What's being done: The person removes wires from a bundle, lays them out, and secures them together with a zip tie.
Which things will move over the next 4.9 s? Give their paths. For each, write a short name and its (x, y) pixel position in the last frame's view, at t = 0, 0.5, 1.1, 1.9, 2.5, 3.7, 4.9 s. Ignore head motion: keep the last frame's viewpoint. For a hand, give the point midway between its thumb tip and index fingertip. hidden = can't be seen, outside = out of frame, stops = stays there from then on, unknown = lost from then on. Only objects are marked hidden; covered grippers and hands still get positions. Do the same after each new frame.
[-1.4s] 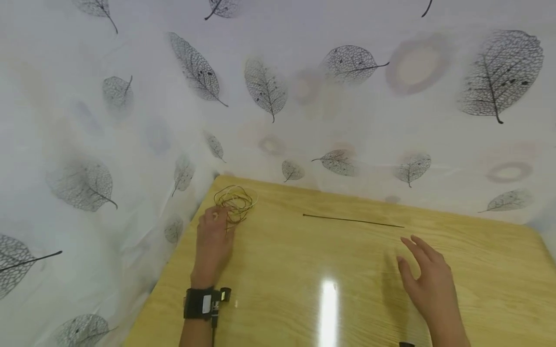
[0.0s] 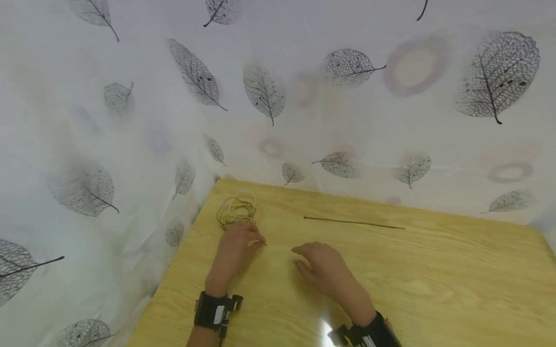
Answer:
red wire: (237, 214) (240, 216) (246, 225) (250, 233) (260, 235) (303, 246) (343, 254)
tangled wire bundle: (237, 210) (239, 214) (242, 217) (230, 221) stops
left hand: (264, 245) (268, 248) (250, 240) (233, 232) (232, 232) (234, 237) (229, 232)
right hand: (294, 257) (272, 250) (296, 252) (342, 251) (370, 257) (429, 270) (470, 283)

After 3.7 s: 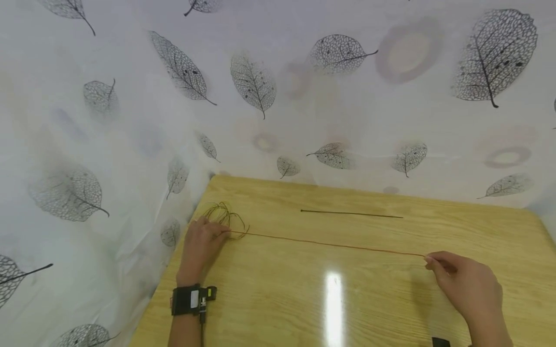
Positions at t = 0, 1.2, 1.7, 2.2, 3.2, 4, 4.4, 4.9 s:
red wire: (300, 240) (340, 247) (354, 274) (351, 277) (325, 281) (320, 280) stops
dark brown wire: hidden hidden hidden (227, 223) (227, 223) (241, 222) (241, 222) (248, 217)
left hand: (230, 233) (225, 229) (232, 251) (235, 255) (238, 258) (244, 221) (242, 223) (248, 217)
right hand: (426, 260) (467, 271) unknown

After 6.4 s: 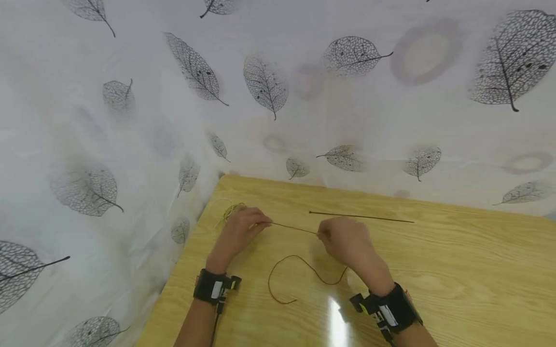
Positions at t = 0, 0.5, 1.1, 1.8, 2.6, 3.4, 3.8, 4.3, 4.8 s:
dark brown wire: (274, 224) (262, 220) (263, 219) (284, 221) (323, 243) (348, 269) (344, 291) (334, 290) (326, 289)
tangled wire bundle: (234, 214) (243, 224) (241, 227) stops
left hand: (271, 225) (242, 221) (229, 219) (221, 215) (233, 233) (250, 252) (257, 256) (260, 258) (257, 254)
right hand: (318, 238) (340, 233) (365, 234) (392, 239) (433, 260) (444, 291) (434, 303) (426, 297) (422, 288)

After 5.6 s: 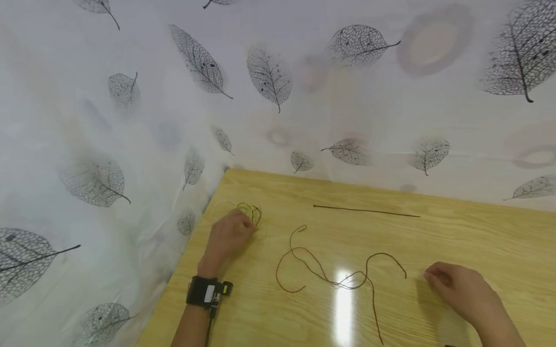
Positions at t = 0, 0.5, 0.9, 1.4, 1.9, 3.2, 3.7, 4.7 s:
yellow-green wire: (246, 213) (243, 211) (243, 211) (246, 210) (247, 211) (266, 212) (282, 212) (304, 215)
tangled wire bundle: (247, 213) (243, 211) (242, 211) (247, 210) (249, 211) (243, 211) (235, 212) (231, 214)
left hand: (256, 230) (266, 232) (265, 224) (276, 230) (274, 232) (235, 214) (226, 215) (217, 210)
right hand: (424, 276) (402, 264) (366, 250) (296, 238) (284, 233) (347, 220) (387, 221) (430, 228)

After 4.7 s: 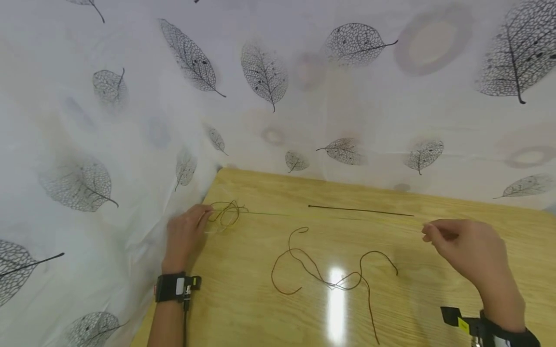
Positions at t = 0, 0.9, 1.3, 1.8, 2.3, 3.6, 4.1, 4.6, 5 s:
yellow-green wire: (300, 216) (326, 220) (335, 225) (342, 227) (358, 253) (344, 256) (339, 256) stops
dark brown wire: (228, 212) (228, 212) (228, 212) (228, 212) (228, 212) (228, 212) (228, 212) (228, 212) (239, 209)
left hand: (210, 212) (204, 211) (203, 211) (206, 209) (225, 226) (248, 244) (242, 241) (227, 230) (228, 221)
right hand: (426, 228) (464, 236) (474, 244) (483, 252) (502, 289) (447, 294) (450, 286) (462, 282) (452, 269)

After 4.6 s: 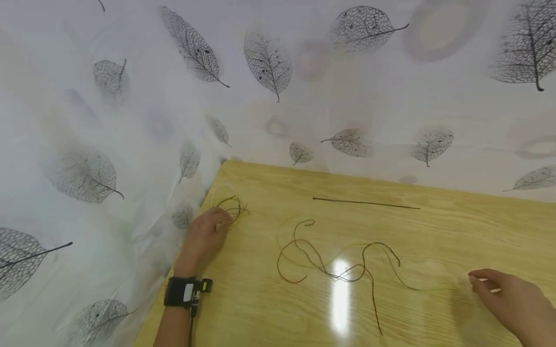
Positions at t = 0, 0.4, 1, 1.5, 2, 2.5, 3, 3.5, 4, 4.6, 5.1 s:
dark brown wire: (231, 208) (234, 208) (236, 207) (236, 202) (239, 205) (242, 206) (241, 206) (250, 194) (275, 195) (297, 195) (310, 203)
tangled wire bundle: (229, 208) (234, 208) (236, 207) (235, 204) (236, 204) (238, 206) (233, 212) (217, 211) stops
left hand: (231, 223) (232, 214) (236, 210) (233, 201) (241, 208) (238, 209) (232, 207) (216, 201) (210, 202) (208, 201) (218, 207)
right hand: (470, 277) (461, 264) (422, 249) (354, 220) (265, 208) (258, 211) (280, 204) (315, 187) (362, 193) (396, 194) (418, 205)

